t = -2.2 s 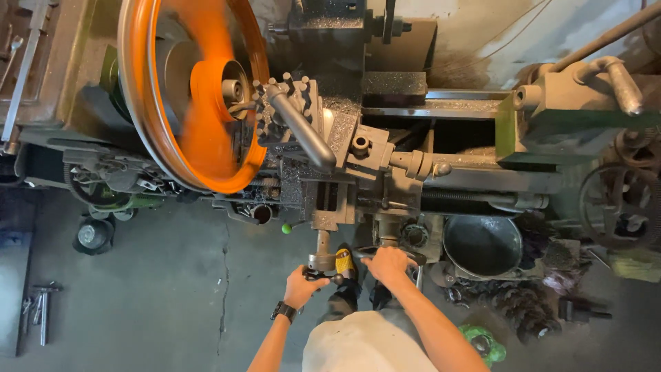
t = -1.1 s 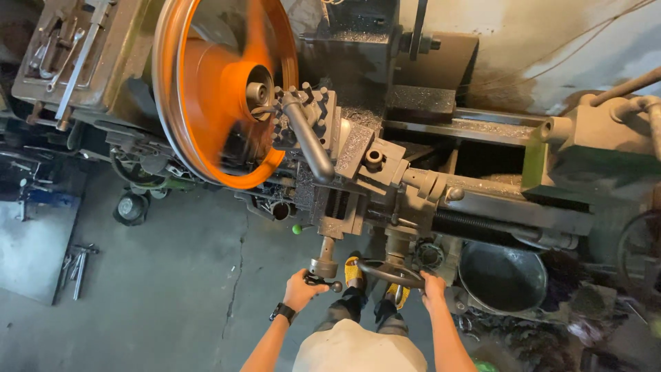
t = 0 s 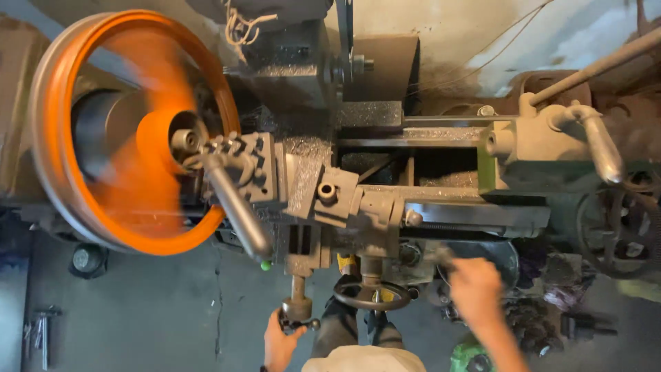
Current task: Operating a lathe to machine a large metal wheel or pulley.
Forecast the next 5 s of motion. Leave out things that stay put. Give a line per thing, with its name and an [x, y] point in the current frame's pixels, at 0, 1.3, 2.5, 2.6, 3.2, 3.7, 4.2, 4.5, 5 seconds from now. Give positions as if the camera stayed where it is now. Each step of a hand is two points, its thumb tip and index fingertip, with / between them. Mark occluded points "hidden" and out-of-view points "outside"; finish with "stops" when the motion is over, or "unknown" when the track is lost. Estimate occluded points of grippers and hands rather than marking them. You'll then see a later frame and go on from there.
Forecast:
large round metal carriage handwheel: [372, 296] [372, 296] [372, 296] [381, 300] [366, 302] [355, 311] [362, 319] [362, 317] [371, 303]
metal cross-slide ball crank handle: [296, 322] hidden [307, 336] [306, 331] [302, 332] [301, 329] stops
T-shaped metal socket key: [446, 260] [391, 145] hidden hidden hidden hidden hidden hidden hidden
right hand: [456, 271]/[453, 262] [396, 147]/[394, 150] [435, 295]/[438, 301] [432, 297]/[427, 305] [406, 311]/[410, 305] [376, 311]/[395, 301] [352, 307]/[380, 310] [347, 303]/[372, 302] [349, 300]/[361, 297]

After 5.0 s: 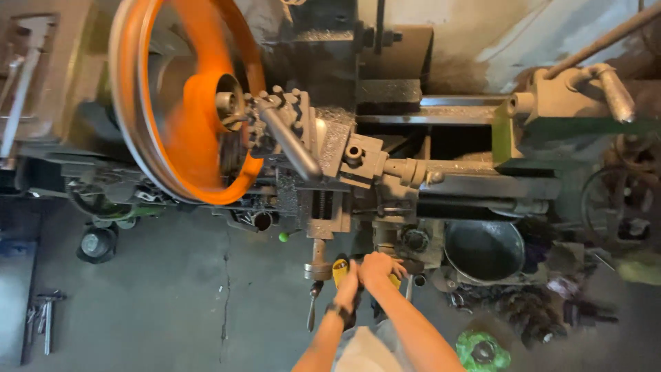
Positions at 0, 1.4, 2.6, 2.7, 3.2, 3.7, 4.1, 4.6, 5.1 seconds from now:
left hand: [355, 264]/[361, 272] [374, 255]/[372, 264] [368, 262]/[348, 266] [378, 263]/[371, 269] [380, 251]/[380, 255] [372, 252]/[375, 257] [365, 250]/[370, 255] [384, 250]/[389, 257] [373, 252]/[377, 256]
right hand: [362, 269]/[372, 267] [383, 265]/[399, 267] [397, 268]/[410, 263] [396, 268]/[410, 264] [384, 266]/[403, 261] [401, 269]/[407, 267] [394, 269]/[409, 263] [384, 265]/[399, 264] [395, 270]/[405, 254]

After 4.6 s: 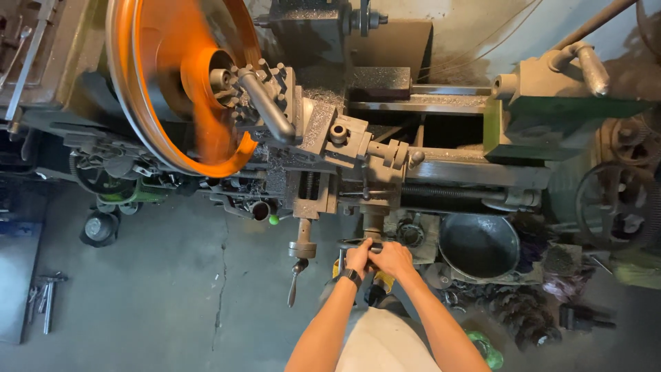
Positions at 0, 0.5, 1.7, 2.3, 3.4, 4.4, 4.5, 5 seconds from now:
left hand: [369, 239]/[374, 246] [358, 240]/[362, 245] [373, 240]/[371, 246] [361, 240]/[364, 245] [373, 240]/[375, 246] [355, 239]/[359, 243] [354, 239]/[357, 242] [367, 240]/[373, 248]
right hand: [366, 251]/[382, 252] [377, 257]/[389, 243] [371, 254]/[388, 252] [373, 255]/[385, 250] [370, 251]/[383, 253] [383, 256]/[399, 246] [379, 255]/[395, 250] [370, 252]/[389, 247]

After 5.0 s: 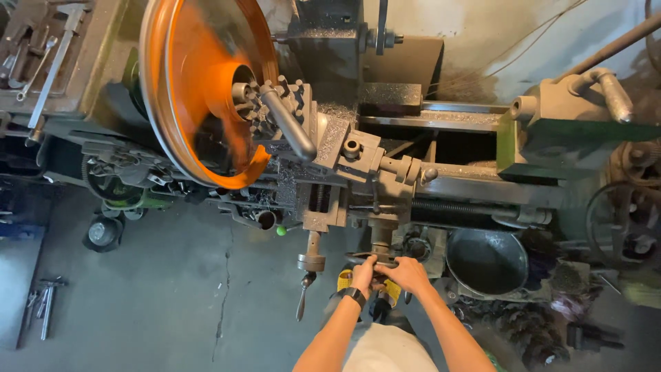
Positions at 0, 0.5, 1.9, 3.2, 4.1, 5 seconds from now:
left hand: [373, 255]/[379, 263] [375, 256]/[375, 262] [370, 253]/[376, 262] [363, 256]/[364, 262] [366, 270]/[358, 267] [312, 273]/[317, 271]

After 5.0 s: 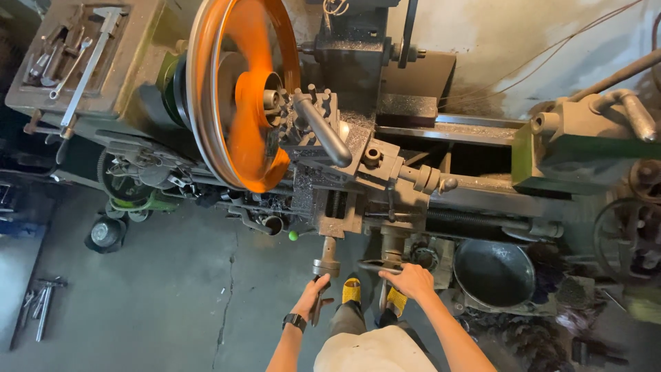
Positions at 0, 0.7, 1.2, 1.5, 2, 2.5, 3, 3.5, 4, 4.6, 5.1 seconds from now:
left hand: [325, 276]/[328, 274] [331, 272]/[326, 269] [347, 301]/[329, 294] [316, 285]/[301, 274] [323, 291]/[320, 285] [324, 289]/[313, 290] [383, 282]/[377, 265] [399, 284]/[385, 273] [399, 282]/[390, 271] [404, 285]/[382, 273] [394, 284]/[385, 275]
right hand: [380, 274]/[399, 273] [402, 264]/[414, 269] [407, 273]/[422, 275] [408, 273]/[422, 274] [407, 272]/[418, 272] [407, 273]/[413, 269] [413, 276]/[416, 275] [414, 269]/[418, 274] [410, 271]/[412, 273] [417, 270]/[417, 278] [408, 273]/[410, 275]

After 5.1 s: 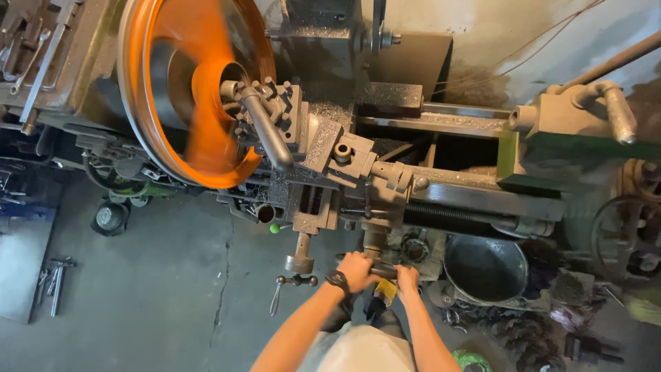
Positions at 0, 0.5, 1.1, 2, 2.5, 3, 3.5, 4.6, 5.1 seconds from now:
left hand: [375, 276]/[367, 266] [379, 276]/[368, 267] [384, 273]/[381, 267] [388, 278]/[371, 265] [379, 281]/[370, 265] [378, 279]/[363, 270] [387, 277]/[374, 267] [387, 275]/[376, 264] [372, 274]/[361, 260]

